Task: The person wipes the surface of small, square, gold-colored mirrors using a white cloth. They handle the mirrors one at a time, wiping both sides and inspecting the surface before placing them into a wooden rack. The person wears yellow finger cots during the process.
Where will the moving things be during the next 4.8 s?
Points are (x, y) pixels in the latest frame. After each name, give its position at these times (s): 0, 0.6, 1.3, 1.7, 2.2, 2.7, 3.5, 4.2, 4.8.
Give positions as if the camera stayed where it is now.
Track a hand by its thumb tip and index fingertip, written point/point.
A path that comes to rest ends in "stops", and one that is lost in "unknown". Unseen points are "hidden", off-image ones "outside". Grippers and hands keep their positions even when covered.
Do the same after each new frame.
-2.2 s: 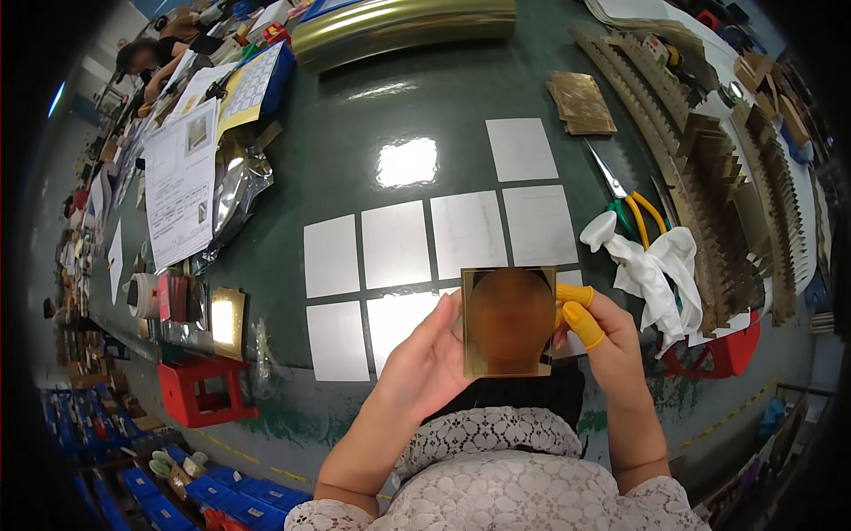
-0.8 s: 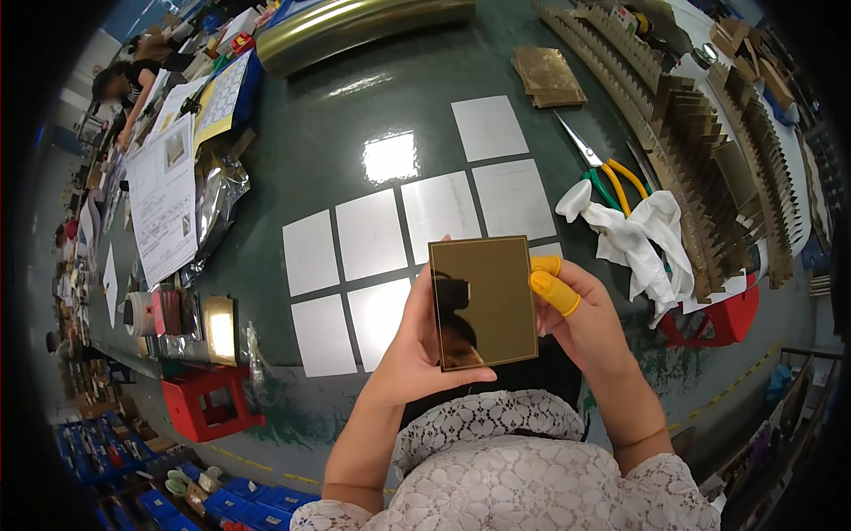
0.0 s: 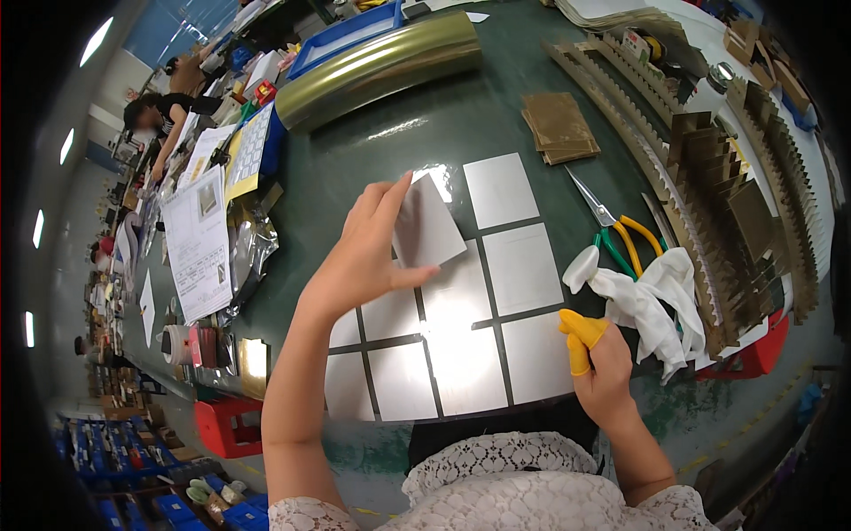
square gold mirror with silver back: (429, 223) (444, 198) (446, 200) (446, 200) (446, 201) (445, 201) stops
left hand: (429, 270)/(413, 176) (434, 239)/(443, 153) (435, 241)/(442, 156) (434, 240)/(443, 156) (434, 239)/(446, 158) (435, 239)/(445, 158) (432, 239)/(440, 155) (354, 305)/(352, 236) (331, 339)/(314, 286)
right hand: (569, 340)/(570, 319) (565, 346)/(569, 331) (565, 346)/(569, 329) (565, 348)/(567, 328) (566, 347)/(568, 328) (565, 346)/(566, 326) (561, 347)/(563, 332) (813, 248)/(835, 246) (797, 267)/(826, 255)

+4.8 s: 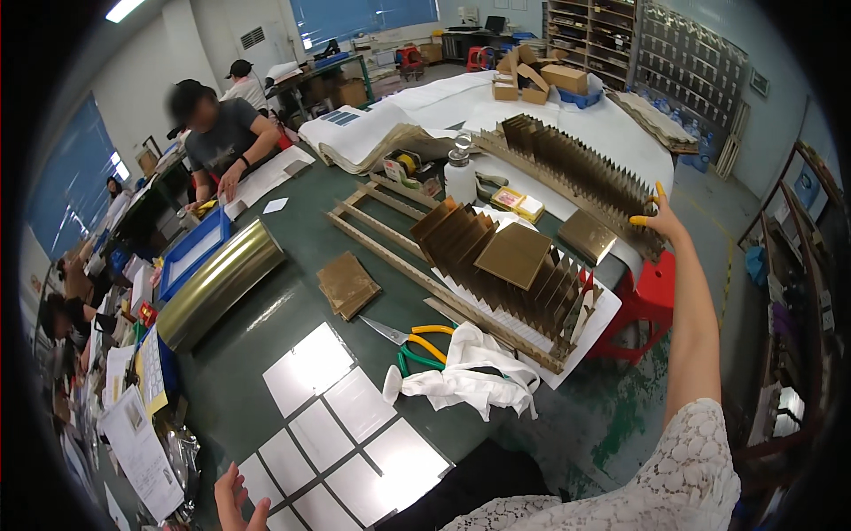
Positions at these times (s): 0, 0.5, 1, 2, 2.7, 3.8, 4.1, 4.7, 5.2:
square gold mirror: (648, 228) (547, 365) (388, 463) (377, 469) (358, 459) stops
left hand: (263, 502)/(233, 467) (370, 450)/(406, 417) (331, 464)/(376, 438) (303, 471)/(361, 456) (313, 484)/(323, 460) (318, 485)/(323, 461) stops
right hand: (632, 221)/(657, 181) (538, 429)/(531, 309) (414, 453)/(392, 402) (409, 426)/(403, 434) (416, 441)/(406, 442) (415, 446)/(405, 448) stops

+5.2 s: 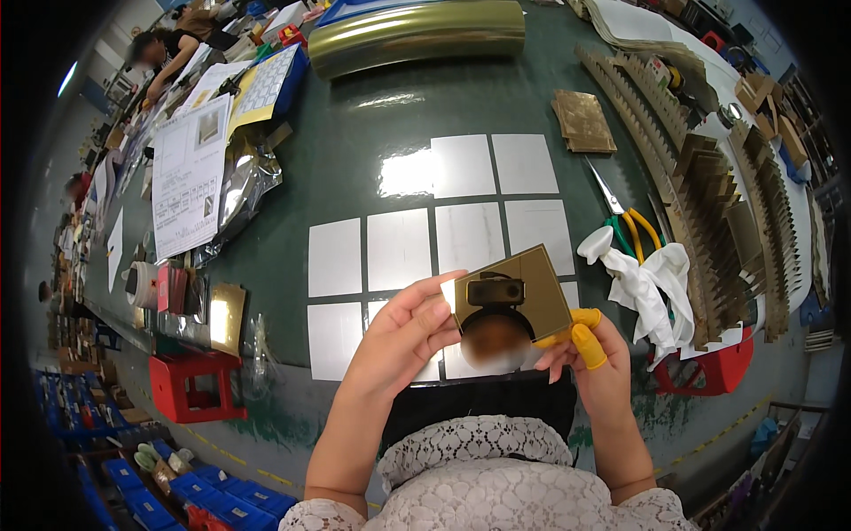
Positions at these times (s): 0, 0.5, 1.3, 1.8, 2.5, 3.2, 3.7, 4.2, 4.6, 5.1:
square gold mirror: (507, 300) (499, 308) (506, 334) (514, 346) (501, 344) (474, 335) (477, 335) (482, 338) (485, 341) (500, 340)
white cloth: (649, 292) (649, 292) (649, 292) (649, 292) (653, 297) (649, 292) (663, 301) (658, 306) (651, 287) (667, 305)
left hand: (439, 302)/(459, 274) (410, 295)/(479, 264) (423, 296)/(529, 293) (446, 299)/(537, 303) (428, 292)/(535, 301) (402, 289)/(505, 293) (403, 291)/(506, 294) unknown
right hand: (582, 327)/(560, 320) (572, 332)/(552, 324) (533, 381)/(530, 349) (550, 333)/(552, 290) (619, 293)/(633, 276) (666, 305)/(678, 294) (680, 316)/(685, 311) (675, 319)/(692, 304) (632, 309)/(647, 297) (674, 297)/(677, 281)

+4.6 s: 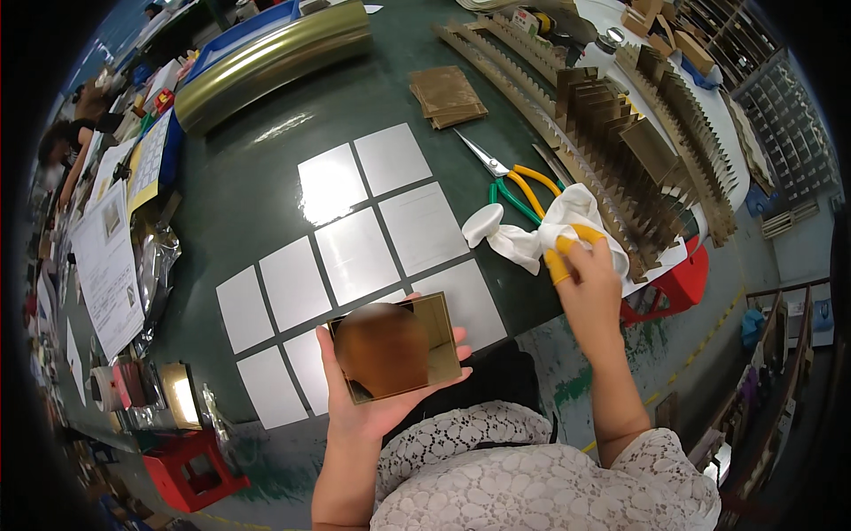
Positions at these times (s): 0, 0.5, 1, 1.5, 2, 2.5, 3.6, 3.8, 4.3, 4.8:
square gold mirror: (395, 348) (408, 343) (423, 338) (410, 348) (410, 335) (396, 329) (399, 365) (391, 396) (423, 439) (504, 377)
white cloth: (564, 236) (586, 250) (555, 292) (439, 311) (445, 348) (489, 361) (563, 232) stops
right hand: (550, 264)/(562, 248) (590, 239)/(590, 222) (548, 319)/(533, 296) (455, 359)/(425, 345) (456, 400)/(427, 389) (482, 398)/(465, 394) (550, 323)/(563, 269) (484, 421)/(487, 367) (552, 412)/(557, 388) (609, 334)/(614, 292)

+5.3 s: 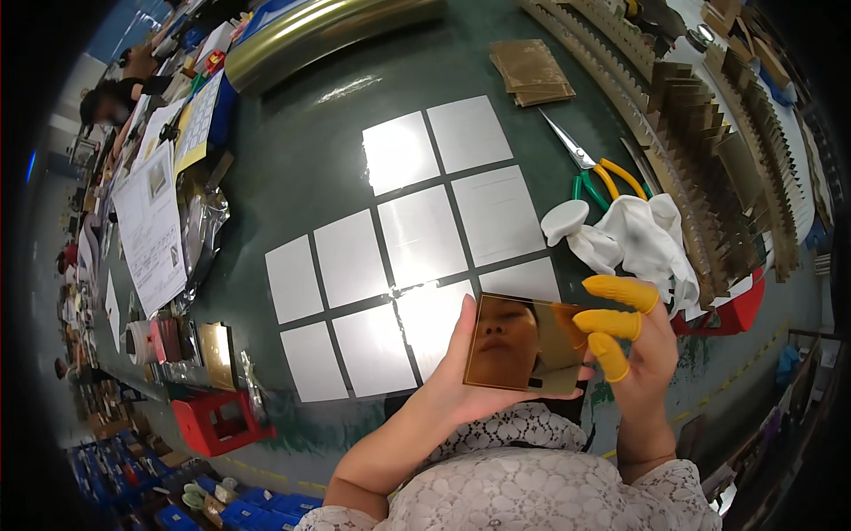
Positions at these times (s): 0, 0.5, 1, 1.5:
square gold mirror: (525, 344) (509, 340) (483, 353) (474, 359)
white cloth: (648, 246) (648, 246) (648, 236) (666, 224)
left hand: (460, 287)/(557, 300) (442, 290)/(532, 284) (428, 311)/(515, 302) (412, 317)/(507, 312)
right hand: (580, 351)/(587, 310) (583, 336)/(614, 269) (661, 255)/(675, 247) (688, 278)/(705, 265)

